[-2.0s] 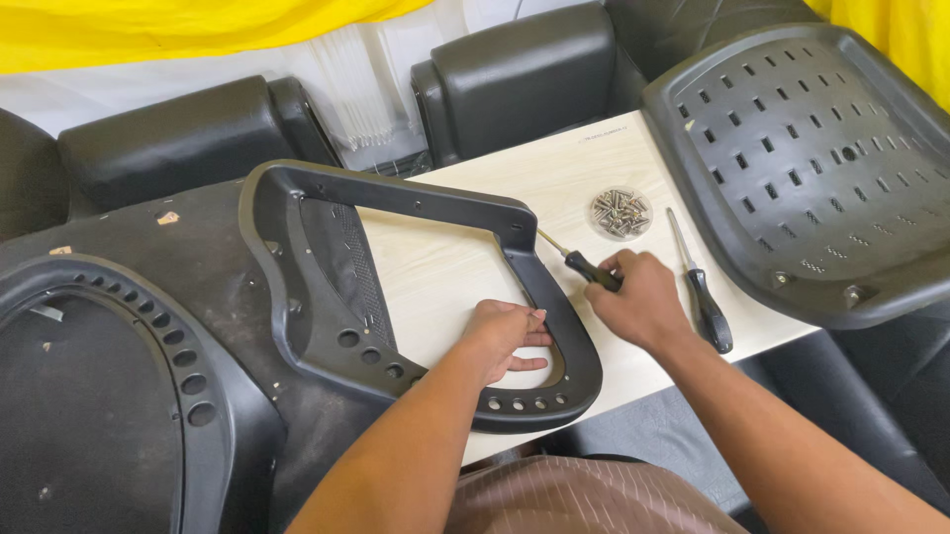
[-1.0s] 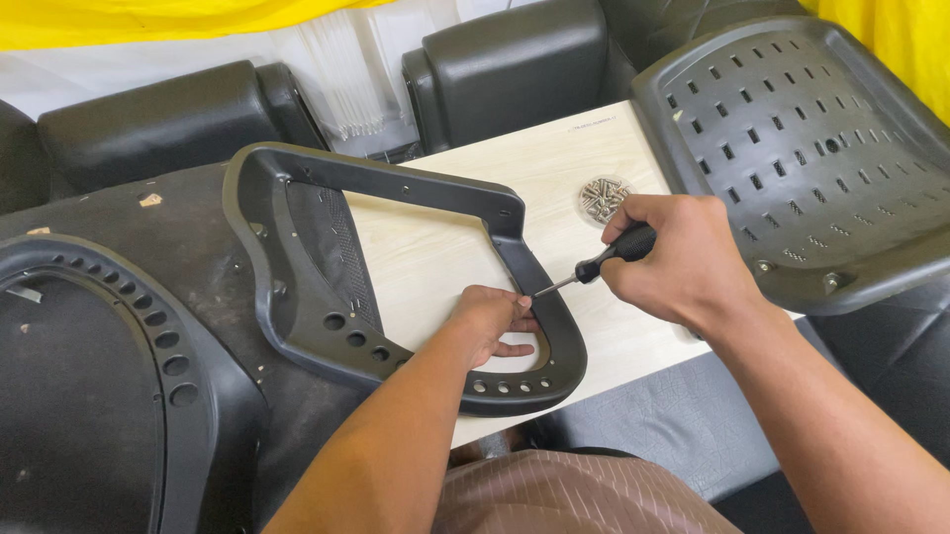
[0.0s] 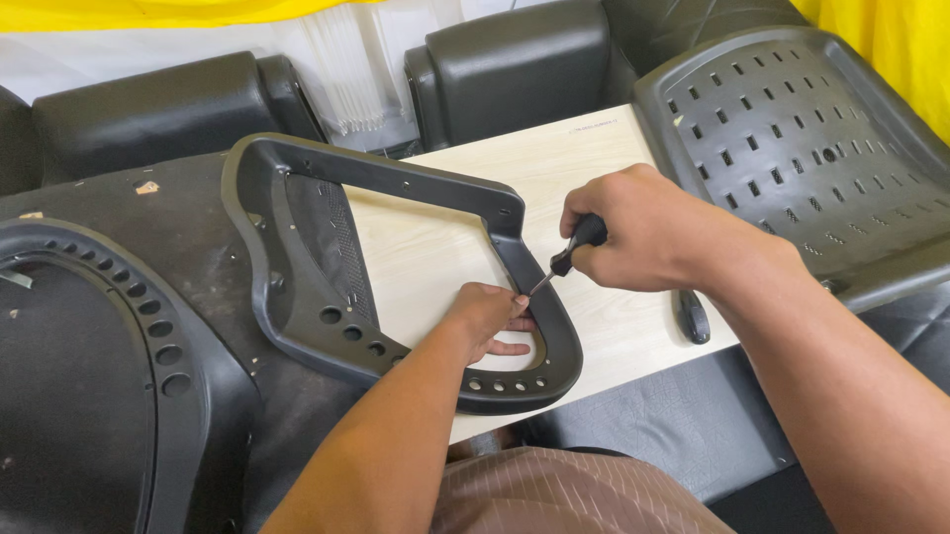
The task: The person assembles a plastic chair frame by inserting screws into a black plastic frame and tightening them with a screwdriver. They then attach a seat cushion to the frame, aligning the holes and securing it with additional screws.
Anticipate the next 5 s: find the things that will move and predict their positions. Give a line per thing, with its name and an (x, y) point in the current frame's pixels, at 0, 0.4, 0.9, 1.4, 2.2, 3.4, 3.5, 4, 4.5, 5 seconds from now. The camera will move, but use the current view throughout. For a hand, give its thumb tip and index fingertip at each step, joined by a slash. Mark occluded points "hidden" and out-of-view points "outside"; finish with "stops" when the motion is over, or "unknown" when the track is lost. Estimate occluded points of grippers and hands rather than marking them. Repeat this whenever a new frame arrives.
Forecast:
black-handled screwdriver: (566, 260) (564, 255) (568, 259) (564, 261) (563, 257) (555, 248) (556, 252) stops
right hand: (584, 257)/(576, 237) (569, 237)/(579, 213) (577, 224)/(611, 242) (568, 236)/(593, 225) (577, 213)/(605, 246) (561, 222)/(573, 202) (566, 218)/(597, 228) (566, 211)/(604, 243) (543, 229)/(578, 233) (570, 236)/(593, 233)

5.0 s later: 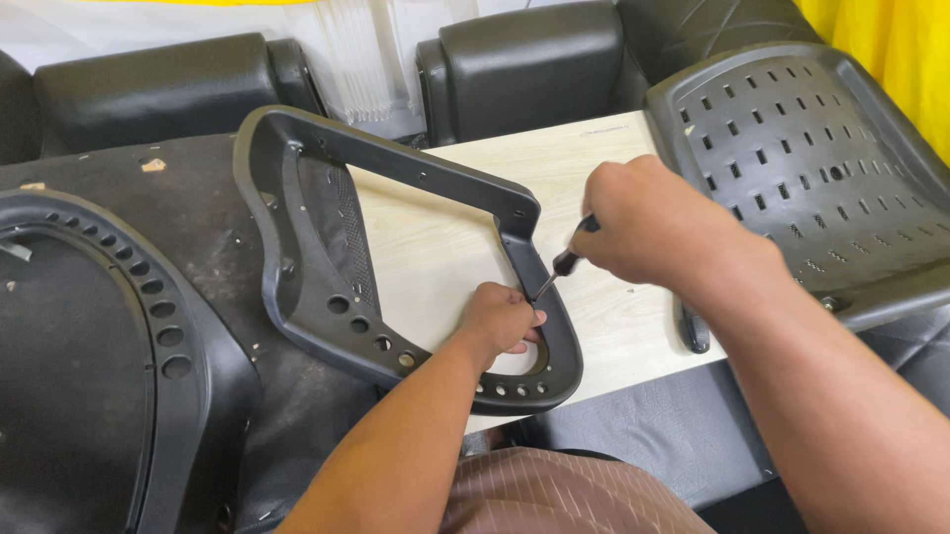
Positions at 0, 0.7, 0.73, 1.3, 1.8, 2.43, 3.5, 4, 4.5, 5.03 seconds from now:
black plastic armrest frame: (405, 263) (401, 258) (402, 259) (401, 255) (408, 258) (409, 274) (417, 277) stops
black-handled screwdriver: (567, 261) (572, 265) (571, 268) (576, 269) (607, 259) (591, 274) (586, 298) hidden hidden hidden
small metal screw: hidden hidden hidden hidden hidden hidden (633, 274) (535, 259) hidden hidden
left hand: (539, 314)/(538, 315) (539, 313)/(536, 312) (539, 313)/(536, 313) (539, 311)/(533, 314) (544, 309)/(535, 306) (530, 266)/(523, 262) (534, 272)/(524, 269) (536, 279)/(529, 267) (531, 280)/(525, 265) (529, 282)/(523, 266)
right hand: (588, 242)/(611, 240) (578, 247)/(613, 241) (578, 248)/(614, 246) (592, 259)/(611, 247) (623, 222)/(659, 259) (600, 298)/(625, 289) (609, 271)/(613, 261) (538, 251)/(546, 246) (534, 251)/(541, 253) (531, 255)/(532, 244)

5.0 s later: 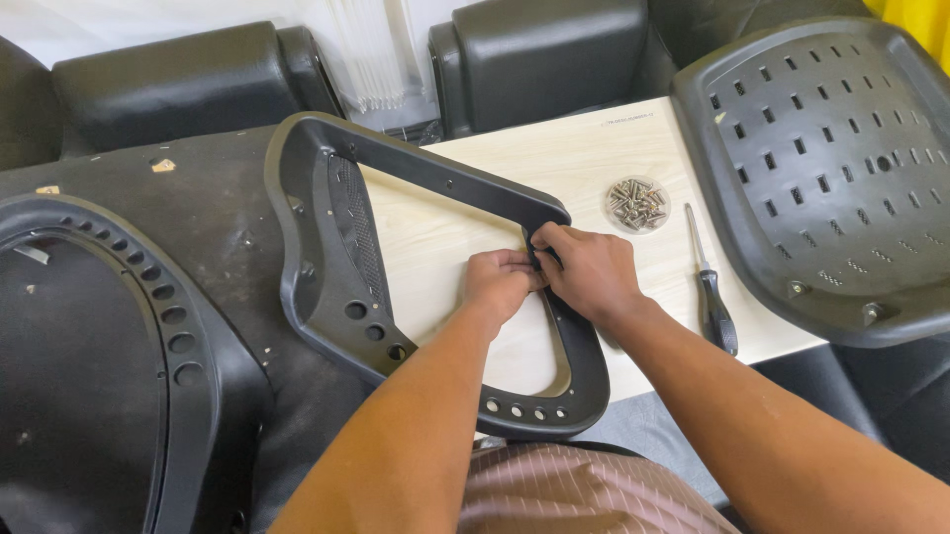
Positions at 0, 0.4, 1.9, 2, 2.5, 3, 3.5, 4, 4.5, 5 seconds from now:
black-handled screwdriver: hidden hidden (611, 238) (607, 240) (601, 235) (586, 223) (588, 224) (579, 216) (575, 221) (570, 212)
left hand: (541, 280)/(535, 264) (539, 278)/(534, 261) (533, 259)/(534, 265) (530, 259)/(534, 265) (528, 260)/(531, 263) (527, 259)/(529, 264) (528, 259)/(527, 263) (528, 258)/(531, 262) (540, 274)/(532, 263) (537, 273)/(530, 264)
right hand: (542, 254)/(544, 242) (537, 253)/(542, 247) (645, 239)/(656, 220) (637, 239)/(649, 220) (628, 233)/(642, 215) (610, 203)/(615, 193) (606, 196)/(633, 204) (597, 185)/(611, 178) (590, 184)/(620, 199) (580, 189)/(592, 155)

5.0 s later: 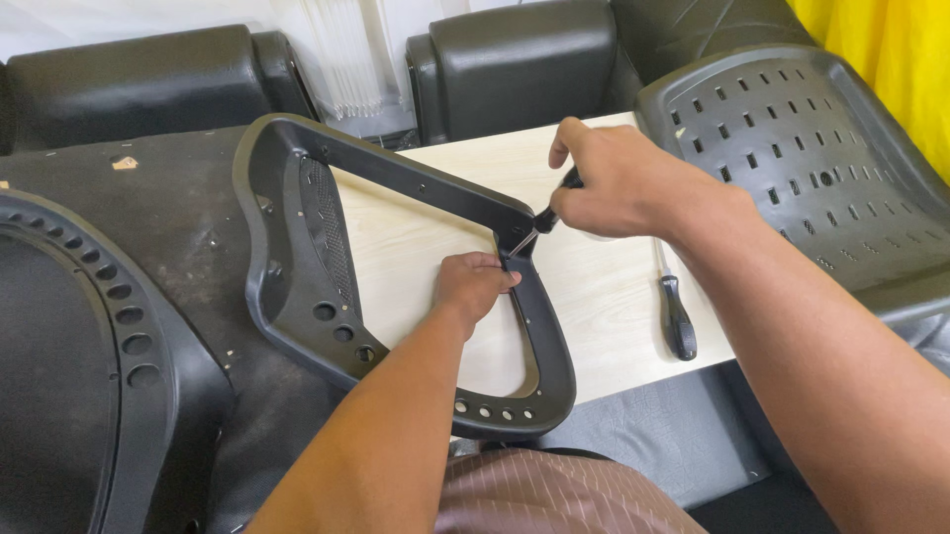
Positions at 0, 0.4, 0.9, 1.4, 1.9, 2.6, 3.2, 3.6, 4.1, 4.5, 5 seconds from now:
black-handled screwdriver: (548, 218) (546, 214) (546, 221) (545, 219) (548, 221) (551, 230) (543, 221) (541, 223) (547, 225) (550, 225) (601, 191)
right hand: (557, 196)/(570, 163) (559, 182)/(580, 145) (550, 203)/(563, 156) (567, 197)/(571, 178) (547, 184)/(585, 202) (562, 179)/(587, 189) (553, 208)/(556, 175) (546, 197)/(568, 177) (557, 208)/(573, 199) (559, 210)/(578, 202) (628, 175)/(642, 174)

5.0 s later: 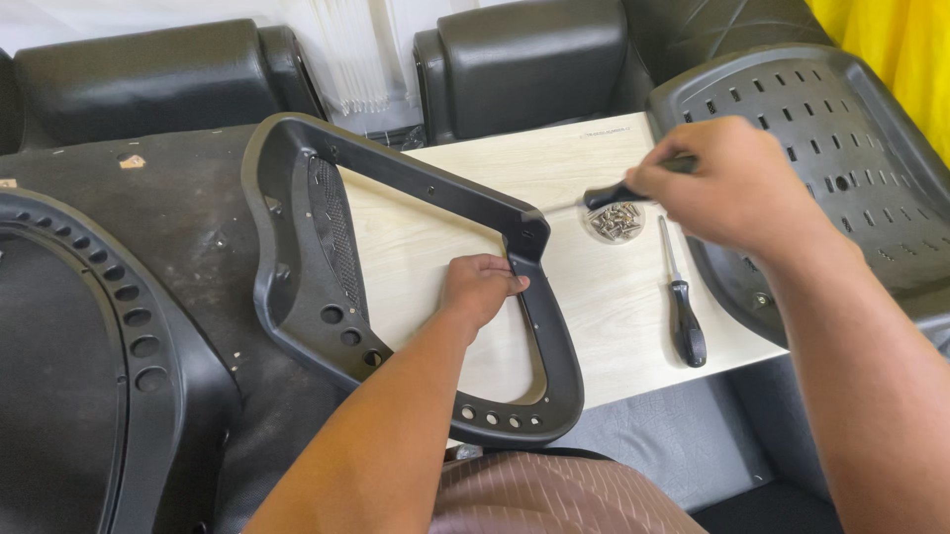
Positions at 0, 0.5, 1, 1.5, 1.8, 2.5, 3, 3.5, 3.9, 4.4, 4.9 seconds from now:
black plastic armrest frame: (408, 280) (411, 285) (423, 305) stops
black plastic armrest frame: (95, 372) (95, 372) (95, 372) (95, 372) (95, 372) (95, 372) (95, 372) (95, 372) (95, 372) outside outside
black-handled screwdriver: (609, 194) (587, 261) (534, 304) stops
left hand: (523, 286)/(514, 274) (524, 285)/(513, 273) (494, 220)/(487, 218) (20, 185)/(7, 193) outside outside outside outside outside outside outside
right hand: (638, 179)/(651, 179) (596, 281)/(614, 279) (583, 244)/(588, 242) (415, 202)/(415, 197) (288, 260)/(283, 255) (235, 296)/(229, 290) (240, 292)/(238, 287) (241, 306)/(237, 298) (245, 307)/(236, 301) (246, 311)/(238, 273) (292, 335)/(325, 269)

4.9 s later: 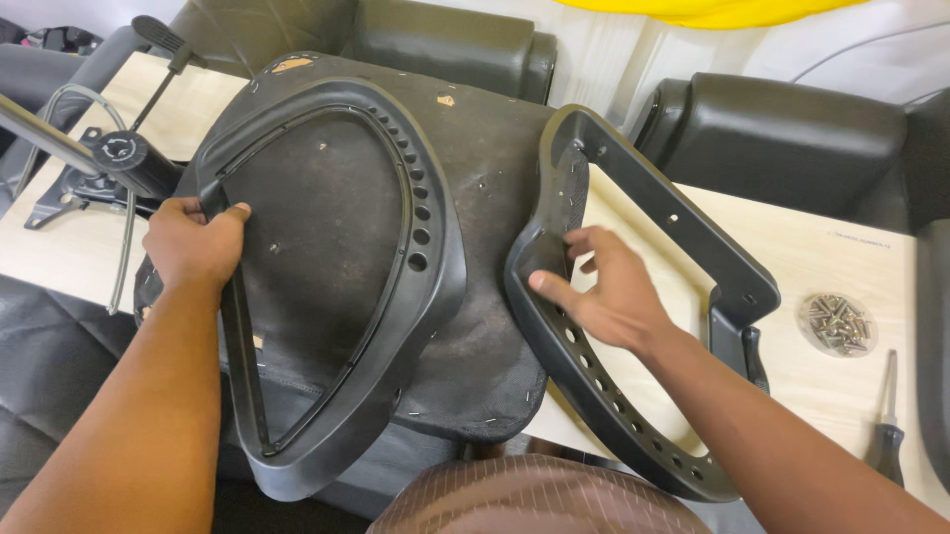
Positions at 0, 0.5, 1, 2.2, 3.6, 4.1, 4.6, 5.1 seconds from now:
black plastic armrest frame: (638, 301) (620, 294) (614, 288) (733, 252) (860, 231) (761, 229) (799, 274) (697, 304)
black plastic armrest frame: (330, 279) (339, 273) (338, 266) (347, 281) (387, 276) (387, 276) (387, 276) (372, 274)
left hand: (242, 209)/(209, 213) (246, 229)/(215, 221) (256, 244)/(224, 235) (477, 220)/(426, 157) (729, 264)/(719, 169) (651, 186)/(626, 177) (581, 203)/(563, 179) (514, 229)/(475, 168)
right hand: (534, 285)/(569, 240) (523, 370)/(557, 272) (532, 372)/(545, 347) (638, 352)/(652, 312) (891, 388)/(853, 302) (942, 340)/(888, 282) (823, 299)/(842, 258) (845, 265)/(809, 259)

